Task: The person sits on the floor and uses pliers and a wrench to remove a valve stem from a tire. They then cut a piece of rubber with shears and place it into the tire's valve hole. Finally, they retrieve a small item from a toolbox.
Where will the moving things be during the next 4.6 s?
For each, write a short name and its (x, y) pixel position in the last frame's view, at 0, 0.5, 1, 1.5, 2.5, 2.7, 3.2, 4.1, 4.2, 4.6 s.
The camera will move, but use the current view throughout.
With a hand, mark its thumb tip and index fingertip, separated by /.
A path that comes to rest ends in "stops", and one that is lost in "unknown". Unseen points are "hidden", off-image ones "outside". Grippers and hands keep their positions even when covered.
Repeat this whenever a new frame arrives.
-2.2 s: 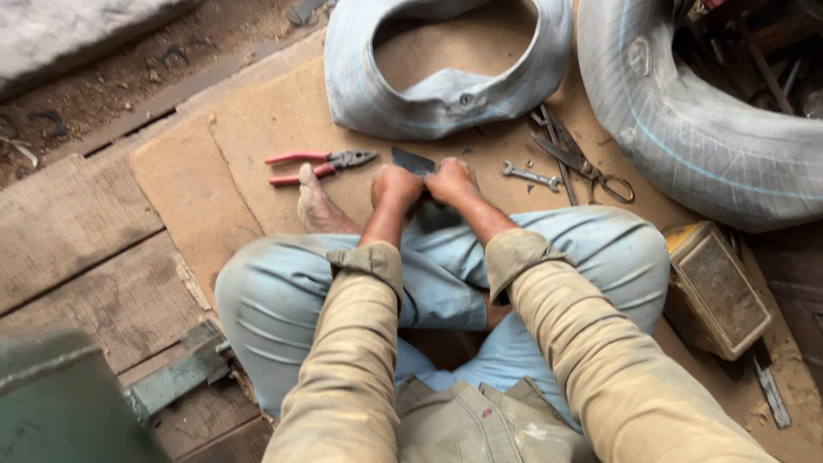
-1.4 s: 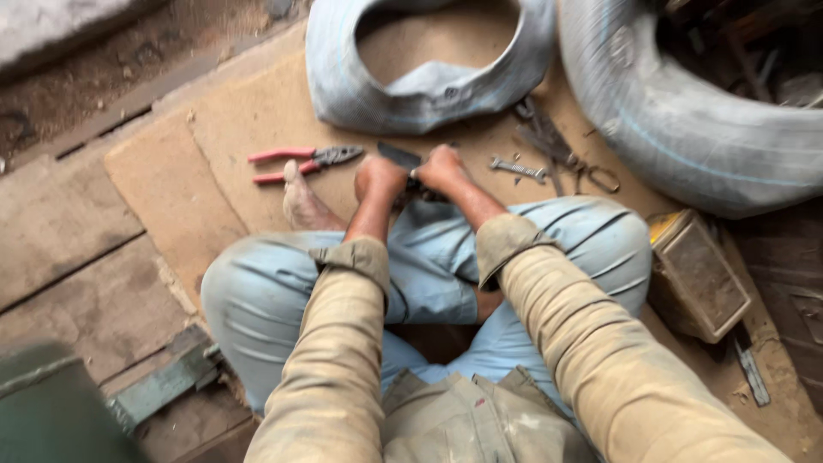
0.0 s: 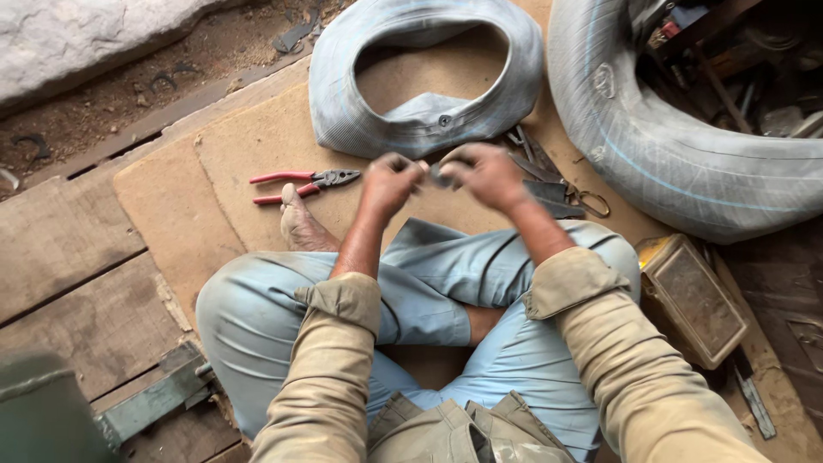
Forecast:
small deflated grey inner tube: (426, 77) (426, 77) (426, 77) (424, 65) (404, 147) (411, 147) (421, 142) (426, 130) stops
red-handled pliers: (309, 184) (330, 176) (555, 177) hidden hidden hidden (572, 210) stops
metal valve stem: (432, 172) (564, 120) (584, 115) hidden hidden hidden (426, 178) (393, 189) stops
left hand: (419, 170)/(409, 171) (360, 154)/(352, 143) (520, 164)/(512, 169) (392, 112)/(400, 153) (363, 174)/(364, 184) (366, 172)/(364, 175) (372, 156)/(334, 168) (373, 148)/(361, 161) stops
right hand: (447, 168)/(447, 161) (592, 95)/(579, 103) (606, 90)/(596, 90) (483, 104)/(476, 89) (407, 236)/(436, 222) (413, 235)/(430, 235) (432, 173)/(428, 170) (398, 186)/(398, 187) stops

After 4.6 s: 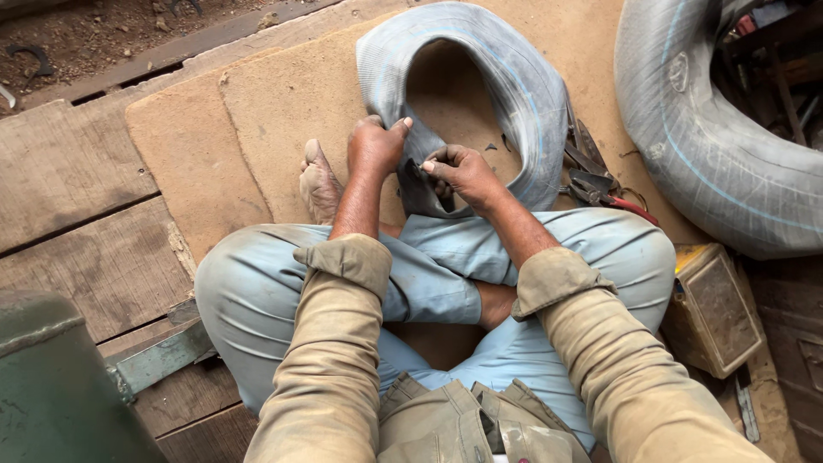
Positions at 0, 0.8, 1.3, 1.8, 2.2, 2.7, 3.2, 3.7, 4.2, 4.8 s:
metal valve stem: (423, 166) (539, 175) (746, 305) (660, 355) (630, 358) hidden hidden hidden hidden hidden
yellowish toolbox with hinged lid: (712, 310) (712, 310) (709, 332) (733, 337) (730, 341) (730, 322) stops
white and red glue tube: hidden hidden hidden outside outside (720, 338) (750, 333) (719, 314) stops
wooden-handled tool: hidden hidden hidden outside outside outside outside outside (754, 337) outside
left hand: (408, 121)/(388, 134) (540, 182)/(542, 174) (743, 311)/(736, 302) (654, 351)/(658, 349) (621, 352)/(618, 349) (623, 360)/(617, 354) (618, 361)/(612, 351) (620, 361)/(613, 349) stops
right hand: (426, 165)/(427, 165) (632, 206)/(639, 191) (719, 345)/(749, 325) (769, 339)/(776, 341) (752, 332)/(760, 328) (681, 325)/(687, 331) (713, 334)/(728, 328) (703, 337)/(703, 335) (647, 328)/(662, 323) (807, 371)/(800, 359)

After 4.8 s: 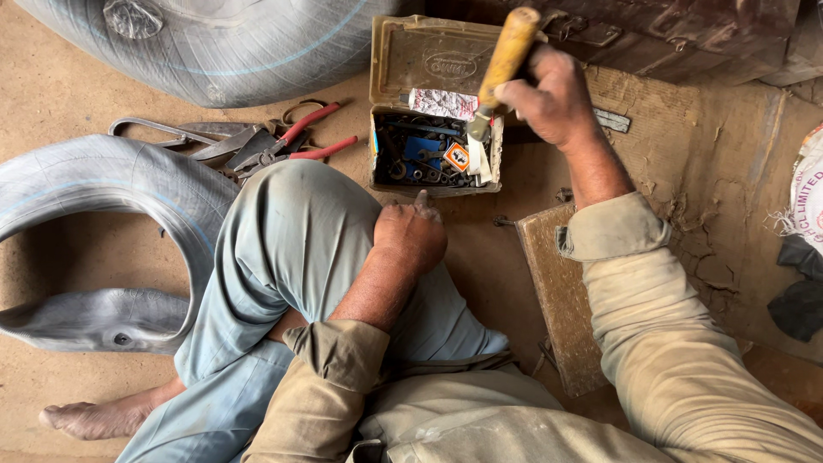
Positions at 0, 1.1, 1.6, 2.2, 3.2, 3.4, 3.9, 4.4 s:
metal valve stem: hidden hidden hidden hidden (222, 255) (169, 334) (144, 361) (144, 375)
wooden-handled tool: (503, 71) (412, 127) stops
small orange and white box: (457, 157) (452, 153) hidden hidden hidden (415, 181) stops
small metal valve tool: hidden hidden hidden hidden (272, 211) (175, 313) (118, 368) (165, 346)
left hand: (430, 228)/(427, 213) (431, 224)/(427, 210) (437, 212)/(433, 203) (439, 208)/(438, 201) (235, 259)/(227, 236) (179, 331)/(167, 314) (158, 368)/(144, 352) (149, 381)/(133, 372)
right hand: (506, 88)/(503, 75) (465, 174)/(460, 172) (464, 168)/(466, 163) (471, 160)/(469, 159) (285, 194)/(268, 194) (175, 295)/(163, 294) (115, 364)/(113, 355) (156, 341)/(190, 342)

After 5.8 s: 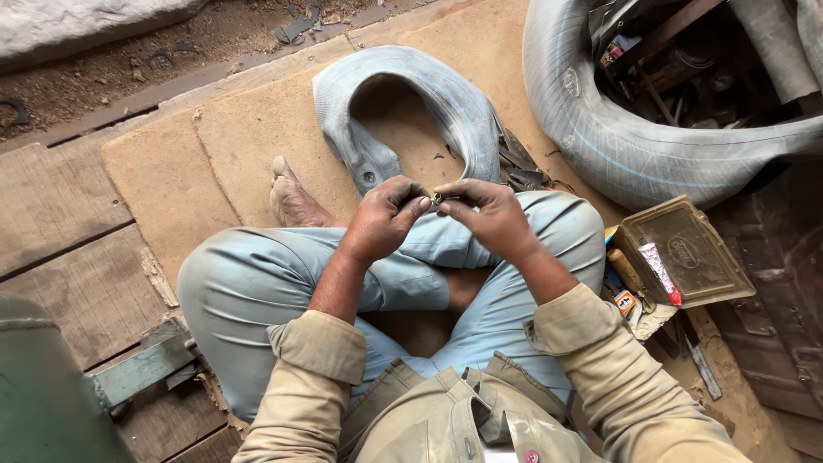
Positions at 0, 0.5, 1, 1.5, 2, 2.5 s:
right hand: (444, 204)/(439, 194) (434, 206)/(440, 203) (438, 195)/(442, 207) (444, 181)/(448, 197) stops

